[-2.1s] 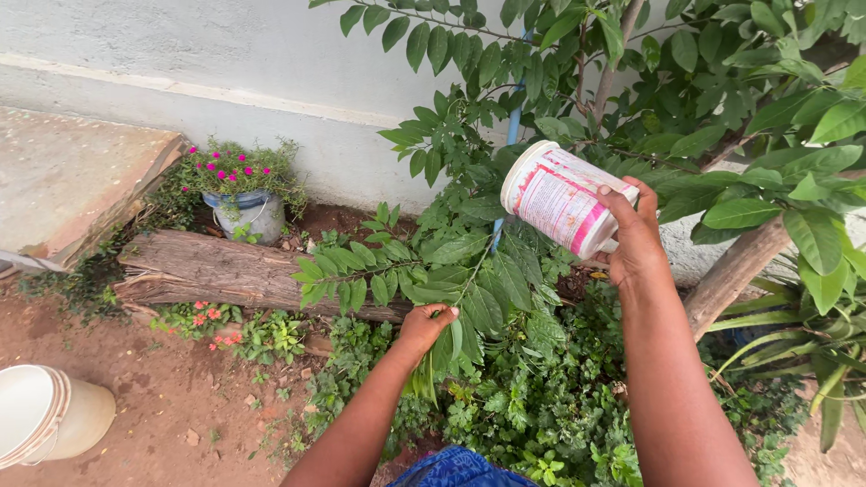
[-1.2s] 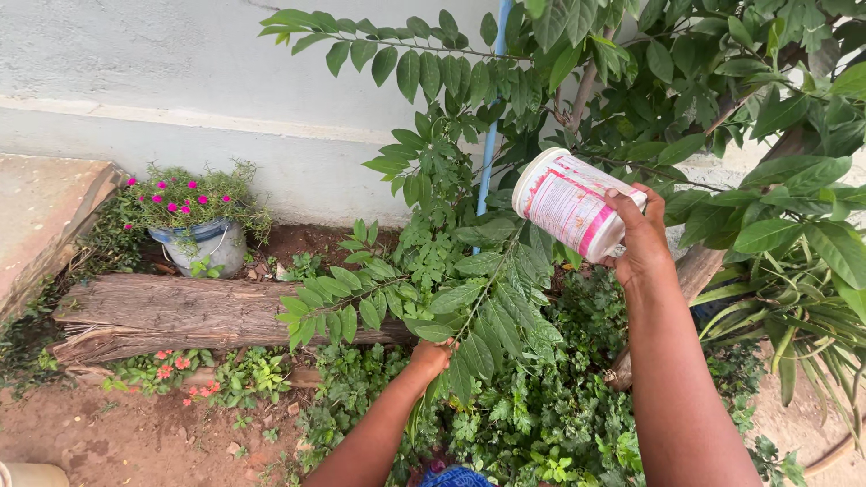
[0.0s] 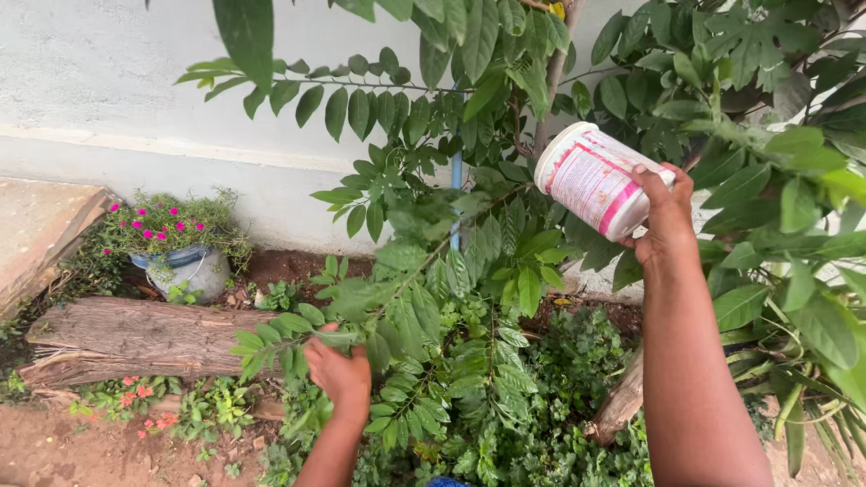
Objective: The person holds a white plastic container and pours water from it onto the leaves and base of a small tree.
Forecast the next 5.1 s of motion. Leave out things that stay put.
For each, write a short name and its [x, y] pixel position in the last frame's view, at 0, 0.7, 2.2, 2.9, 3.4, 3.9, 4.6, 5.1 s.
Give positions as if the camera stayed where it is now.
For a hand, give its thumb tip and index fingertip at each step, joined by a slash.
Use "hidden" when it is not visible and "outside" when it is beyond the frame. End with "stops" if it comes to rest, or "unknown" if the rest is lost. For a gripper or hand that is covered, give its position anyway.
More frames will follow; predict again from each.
white plastic container with pink label: [598, 181] [629, 196] [623, 204] [594, 208] [594, 211] [585, 214] [571, 223] [574, 237]
left hand: [358, 354]/[329, 331] [527, 272]/[523, 247] [540, 302]/[539, 303] [522, 333]/[523, 326] [528, 340]/[523, 328] [526, 344]/[522, 330] [519, 340]/[514, 326] [519, 333]/[519, 335]
right hand: [638, 172]/[666, 165] [672, 187]/[704, 183] [671, 209]/[699, 197] [621, 200]/[650, 196] [614, 198]/[649, 192] [605, 201]/[636, 193] [594, 208]/[621, 198] [601, 227]/[627, 215]

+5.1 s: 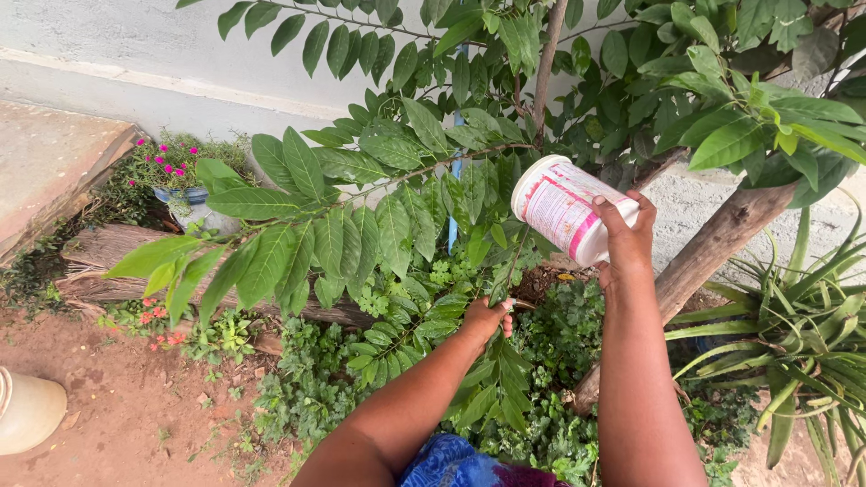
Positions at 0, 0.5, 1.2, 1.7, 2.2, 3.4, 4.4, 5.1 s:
white plastic container with pink label: [570, 210] [563, 242] [553, 279] [551, 296] [559, 323] [562, 389] [559, 449] outside
left hand: [508, 302]/[508, 304] [508, 305]/[508, 308] [507, 324]/[503, 318] [503, 340]/[484, 325] [495, 343]/[487, 331] [502, 385]/[499, 372] [486, 427]/[501, 426] outside
right hand: [598, 201]/[631, 191] [593, 238]/[626, 224] [584, 276]/[618, 259] [588, 289]/[625, 265] [597, 317]/[631, 294] [603, 385]/[620, 349] [622, 473]/[618, 419] [496, 485]/[470, 445]

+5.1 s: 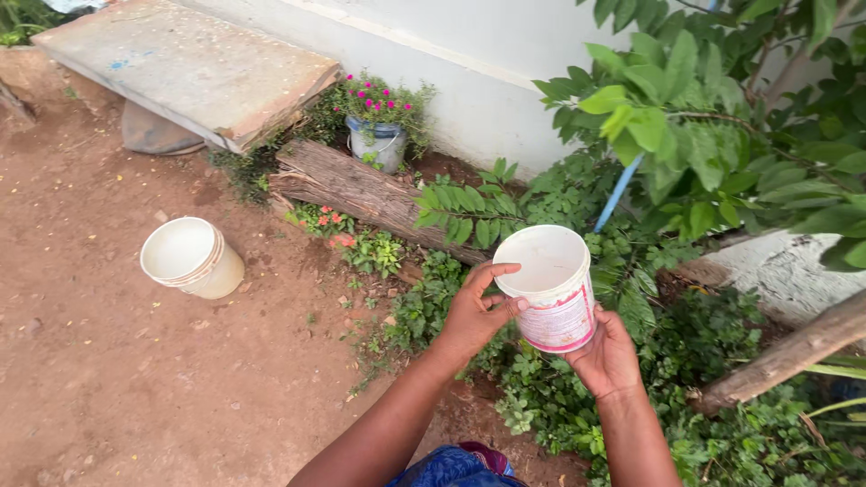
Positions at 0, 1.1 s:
white plastic container with pink label: [547, 287] [341, 223]
left hand: [527, 303]/[520, 266] [336, 261]/[322, 244]
right hand: [596, 308]/[575, 289] [363, 260]/[362, 210]

